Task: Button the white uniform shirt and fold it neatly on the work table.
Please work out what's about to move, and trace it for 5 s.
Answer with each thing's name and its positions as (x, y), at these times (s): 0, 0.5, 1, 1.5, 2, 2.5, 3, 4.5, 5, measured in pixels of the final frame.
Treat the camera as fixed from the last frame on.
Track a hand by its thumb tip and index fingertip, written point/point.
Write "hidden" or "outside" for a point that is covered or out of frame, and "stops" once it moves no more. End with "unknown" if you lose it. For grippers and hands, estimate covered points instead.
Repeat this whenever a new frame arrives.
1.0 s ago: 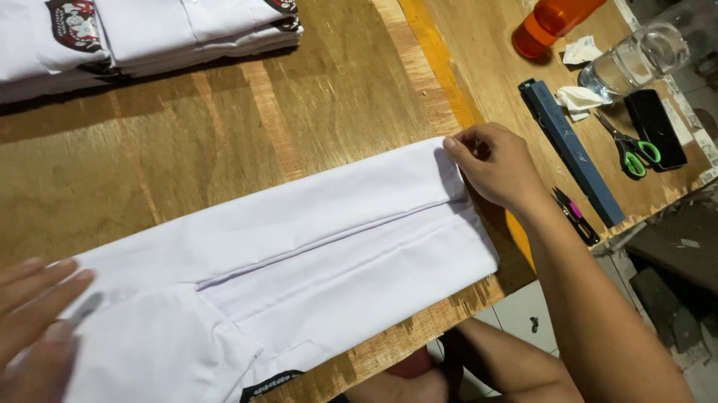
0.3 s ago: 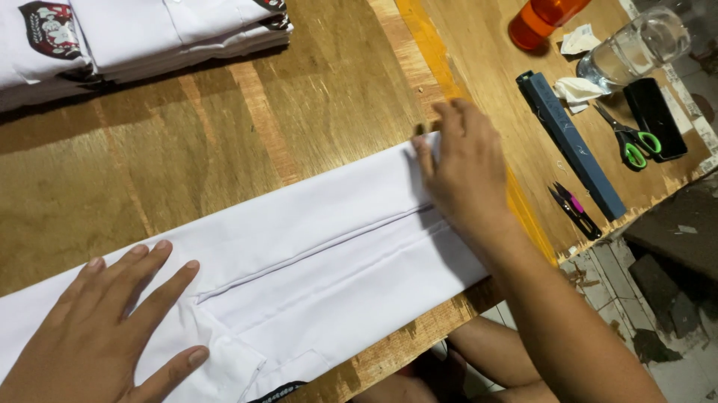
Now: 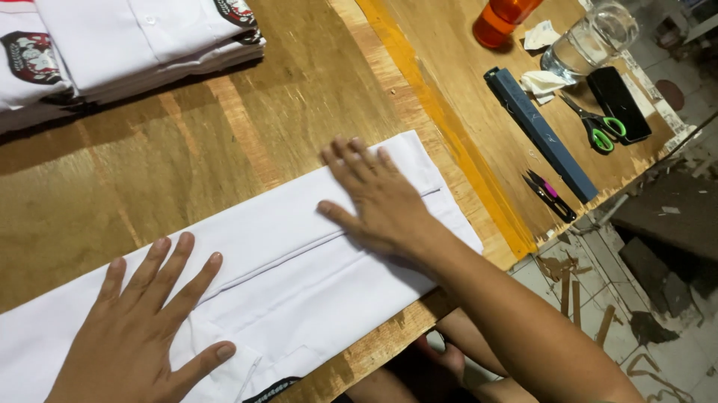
white uniform shirt, partly folded: (219, 308) (251, 299) (251, 299) (216, 319) (219, 309) (219, 311) (167, 330) (185, 320) (125, 350)
left hand: (231, 349)/(217, 258) (77, 383)/(17, 305) outside outside outside (26, 398)/outside outside (114, 379)/(109, 320) (41, 370)/(10, 324)
right hand: (319, 207)/(326, 149) (336, 212)/(344, 145) (318, 297)/(275, 250) (226, 394)/(181, 377) (209, 312)/(206, 317) (188, 282)/(197, 237) outside/(47, 388) (140, 289)/(139, 282) unknown

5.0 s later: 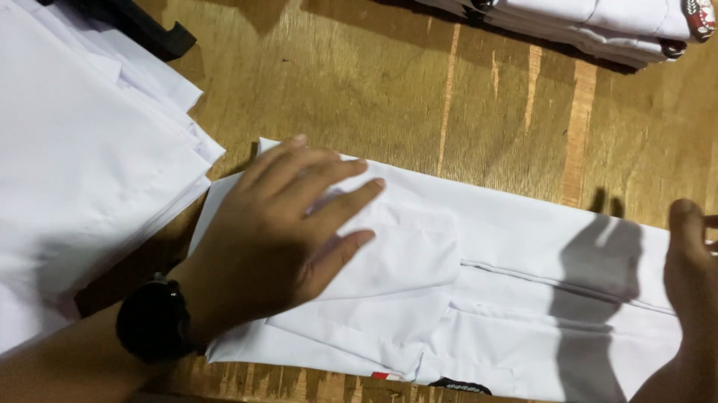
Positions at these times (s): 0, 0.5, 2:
white uniform shirt, partly folded: (462, 285) (446, 294) (499, 310)
left hand: (367, 239)/(377, 186) (260, 172)/(288, 136) (512, 327)/(553, 246)

